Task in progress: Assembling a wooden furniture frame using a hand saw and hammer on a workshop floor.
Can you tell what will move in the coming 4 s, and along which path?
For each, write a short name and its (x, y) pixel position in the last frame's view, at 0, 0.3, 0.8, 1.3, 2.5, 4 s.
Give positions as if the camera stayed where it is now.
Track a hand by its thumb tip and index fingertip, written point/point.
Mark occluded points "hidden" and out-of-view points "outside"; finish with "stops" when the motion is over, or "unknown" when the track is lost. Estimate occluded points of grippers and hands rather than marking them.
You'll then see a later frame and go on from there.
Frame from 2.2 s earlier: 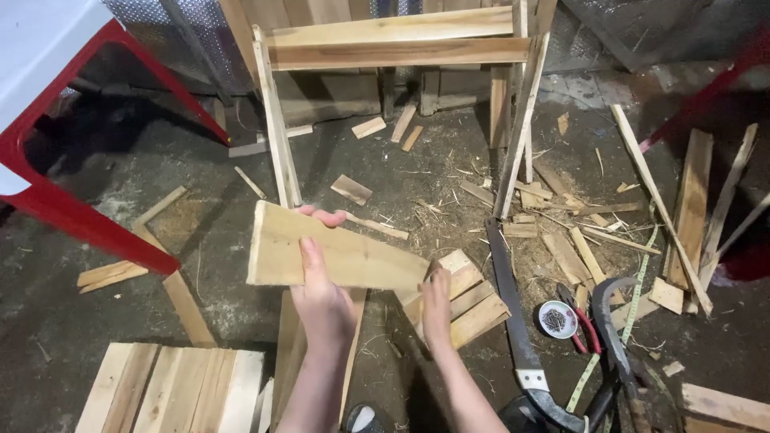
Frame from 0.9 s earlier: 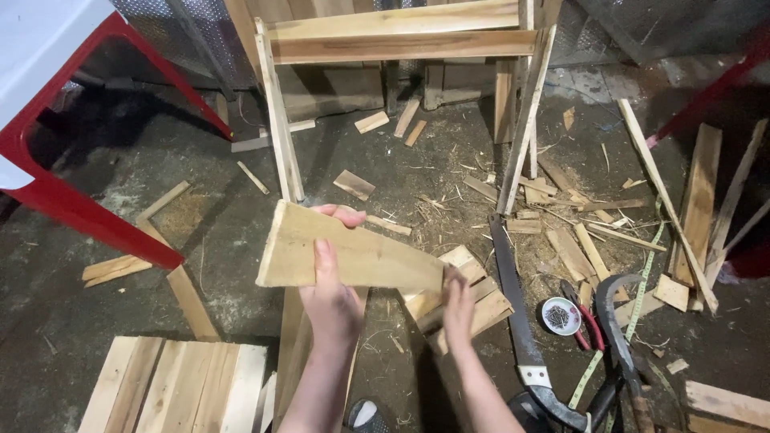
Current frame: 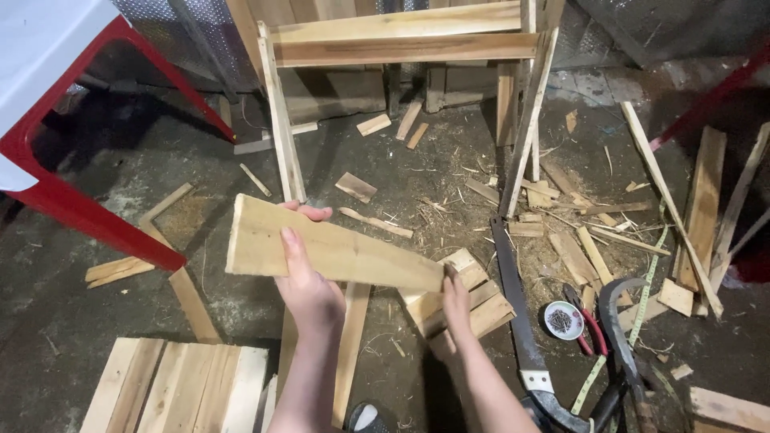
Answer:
light wooden plank: (337, 253) (327, 254) (335, 269) (317, 277) (315, 277) (365, 256)
reddish sandpaper piece: (449, 275) (442, 264) (471, 288) (410, 298) (394, 307) (381, 226)
left hand: (273, 230)/(285, 210) (271, 227)/(279, 208) (257, 251)/(247, 201) (219, 235)/(198, 210) (220, 236)/(220, 219) (319, 235)/(337, 215)
right hand: (445, 279)/(444, 265) (441, 272)/(437, 260) (475, 301)/(472, 289) (404, 320)/(398, 296) (397, 334)/(394, 303) (354, 296)/(353, 246)

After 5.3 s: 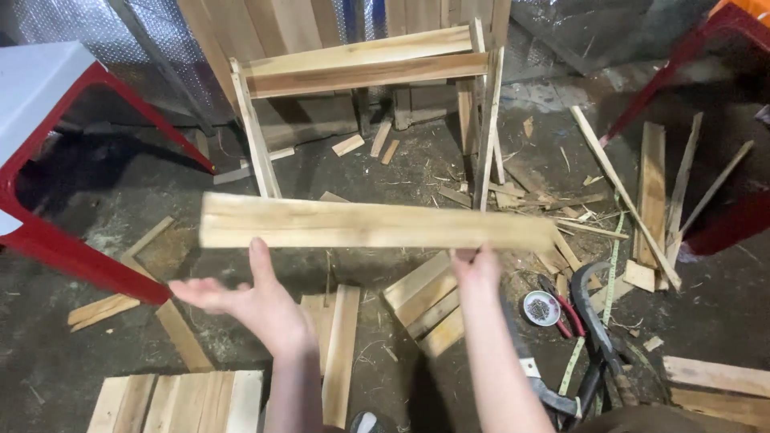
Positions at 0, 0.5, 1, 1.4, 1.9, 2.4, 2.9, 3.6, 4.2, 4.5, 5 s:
light wooden plank: (375, 226) (324, 264) (316, 260) (317, 257) (338, 265) (334, 258) (324, 256) (326, 249) (314, 257) (327, 256) (356, 238)
reddish sandpaper piece: (467, 254) (447, 319) (420, 275) (406, 264) (444, 284) (432, 279) (441, 287) (397, 275) (421, 285) (454, 290) (510, 361)
left hand: (259, 239)/(168, 290) (269, 233)/(247, 216) (269, 234)/(249, 220) (272, 236)/(266, 214) (304, 256)/(318, 234) (261, 285)/(264, 211) (277, 231)/(259, 230) (291, 231)/(301, 222) (280, 236)/(266, 224) (293, 230)/(278, 213) (374, 228)/(357, 203)
right hand: (458, 242)/(466, 231) (463, 314)/(454, 325) (422, 270)/(416, 265) (406, 297)/(398, 269) (453, 303)/(434, 284) (446, 305)/(427, 280) (448, 313)/(435, 284) (405, 293)/(399, 268) (422, 284)/(424, 273) (461, 304)/(459, 301) (508, 363)/(502, 357)

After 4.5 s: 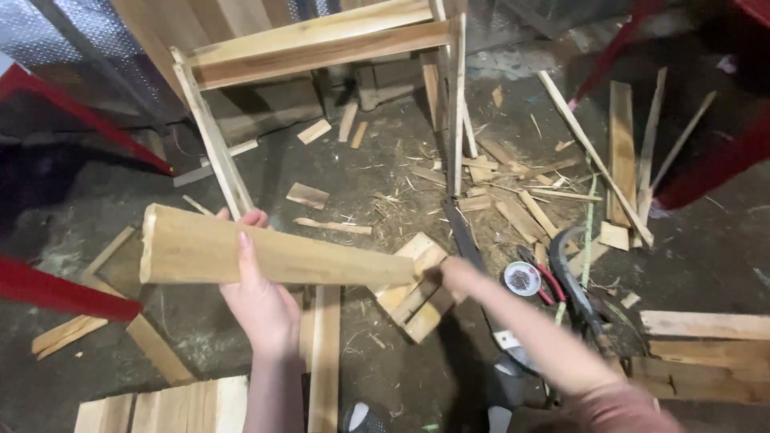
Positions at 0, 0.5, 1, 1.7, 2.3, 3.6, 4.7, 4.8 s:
light wooden plank: (284, 256) (316, 233) (351, 248) (385, 242) (418, 238) (299, 304) (277, 302) (272, 304)
reddish sandpaper piece: (434, 272) (492, 336) (479, 358) stops
hooked machete with wooden handle: (586, 310) (586, 310) (586, 310) (580, 317) (612, 305) (373, 367) (368, 358) (380, 349)
left hand: (240, 233)/(223, 216) (334, 221)/(313, 195) (371, 226)/(379, 231) (393, 216)/(382, 193) (397, 213)/(388, 190) (145, 303)/(150, 321) (97, 310)/(130, 325) (95, 313)/(128, 326)
right hand: (444, 284)/(441, 282) (493, 338)/(488, 332) (527, 351)/(530, 324) (590, 361)/(600, 355) (616, 354)/(619, 348) outside/(414, 394) (409, 421)/(402, 394) (421, 405)/(416, 370)

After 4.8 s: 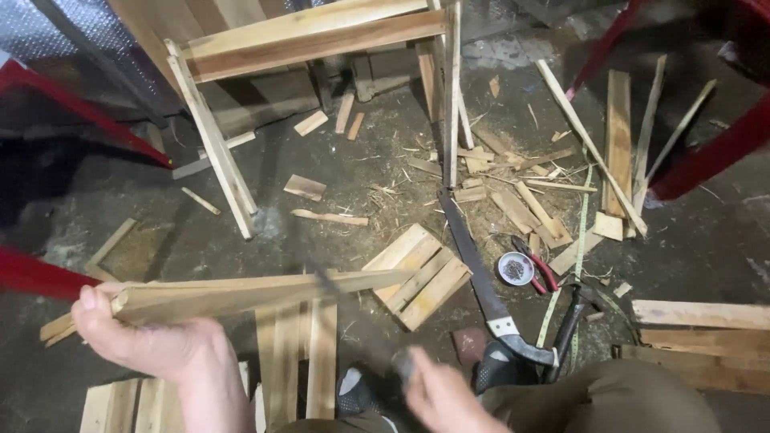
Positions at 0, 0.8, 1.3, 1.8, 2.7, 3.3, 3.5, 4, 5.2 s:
light wooden plank: (259, 293) (241, 288) (219, 277) (241, 281) (313, 307) (415, 261) (382, 270) (269, 208) (257, 286)
hooked machete with wooden handle: (371, 337) (397, 320) (389, 315) (353, 330) (407, 287) (451, 240) (417, 266) (474, 302) (378, 332)
left hand: (87, 302)/(120, 314) (64, 308)/(82, 320) (54, 278)/(84, 243) (99, 285)/(142, 250) (386, 354)/(373, 338) (357, 229)/(328, 210) (373, 234)/(365, 223) (340, 229)/(337, 212) (201, 286)/(231, 261)
right hand: (409, 390)/(405, 357) (427, 376)/(422, 346) (414, 358)/(410, 327) (392, 395)/(388, 358) (417, 327)/(412, 349) (449, 333)/(450, 291) (425, 350)/(420, 319) (473, 342)/(470, 327) (400, 392)/(400, 364)

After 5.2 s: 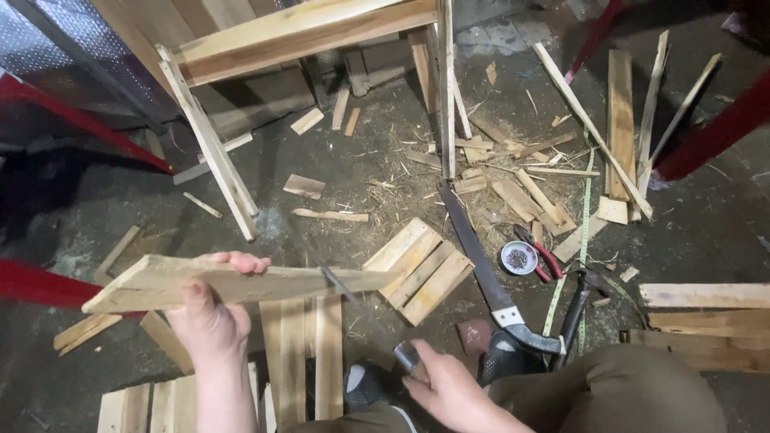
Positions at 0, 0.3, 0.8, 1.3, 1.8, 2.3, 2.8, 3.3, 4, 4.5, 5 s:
light wooden plank: (250, 284) (236, 280) (234, 269) (228, 269) (218, 275) (221, 266) (220, 266) (225, 262) (215, 264) (210, 267) (226, 253)
hooked machete with wooden handle: (379, 325) (407, 315) (370, 318) (377, 308) (399, 301) (362, 299) (338, 305) (353, 306) (407, 295) (403, 295) (382, 305)
left hand: (193, 286)/(223, 260) (171, 275)/(203, 248) (158, 246)/(173, 225) (148, 250)/(163, 229) (139, 259)/(153, 236) (145, 251)/(154, 234) (142, 251)/(152, 235) (152, 251)/(163, 231) (136, 254)/(149, 233) (124, 260)/(141, 239) (154, 267)/(171, 229)
right hand: (403, 384)/(403, 356) (430, 357)/(430, 343) (419, 400)/(420, 357) (422, 384)/(418, 346) (435, 368)/(432, 341) (406, 371)/(400, 338) (393, 387)/(385, 349) (404, 387)/(392, 344) (431, 345)/(423, 333) (431, 349)/(423, 329) (419, 374)/(409, 347)

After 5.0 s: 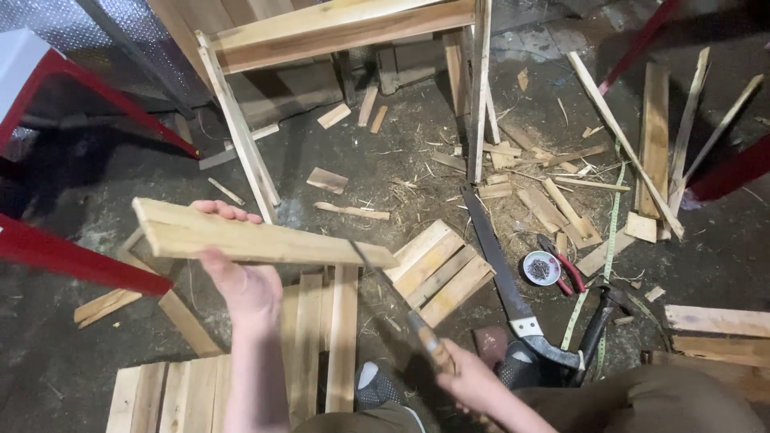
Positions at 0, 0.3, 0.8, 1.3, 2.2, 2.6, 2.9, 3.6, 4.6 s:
light wooden plank: (267, 243) (278, 250) (252, 258) (250, 267) (246, 257) (243, 262) (242, 264) (239, 263) (238, 250)
hooked machete with wooden handle: (403, 307) (390, 317) (402, 308) (432, 309) (406, 308) (408, 312) (406, 309) (419, 308) (425, 308)
left hand: (202, 252)/(214, 215) (201, 223)/(200, 223) (166, 231)/(150, 248) (185, 260)/(203, 245) (142, 276)/(188, 269) (136, 283)/(182, 275) (137, 288)/(186, 274) (136, 288)/(188, 269) (146, 260)/(172, 245)
right hand: (438, 379)/(428, 350) (434, 403)/(419, 361) (444, 391)/(438, 348) (464, 372)/(454, 348) (439, 376)/(430, 346) (440, 375)/(436, 342) (441, 376)/(436, 350) (446, 368)/(449, 335) (450, 367)/(458, 334)

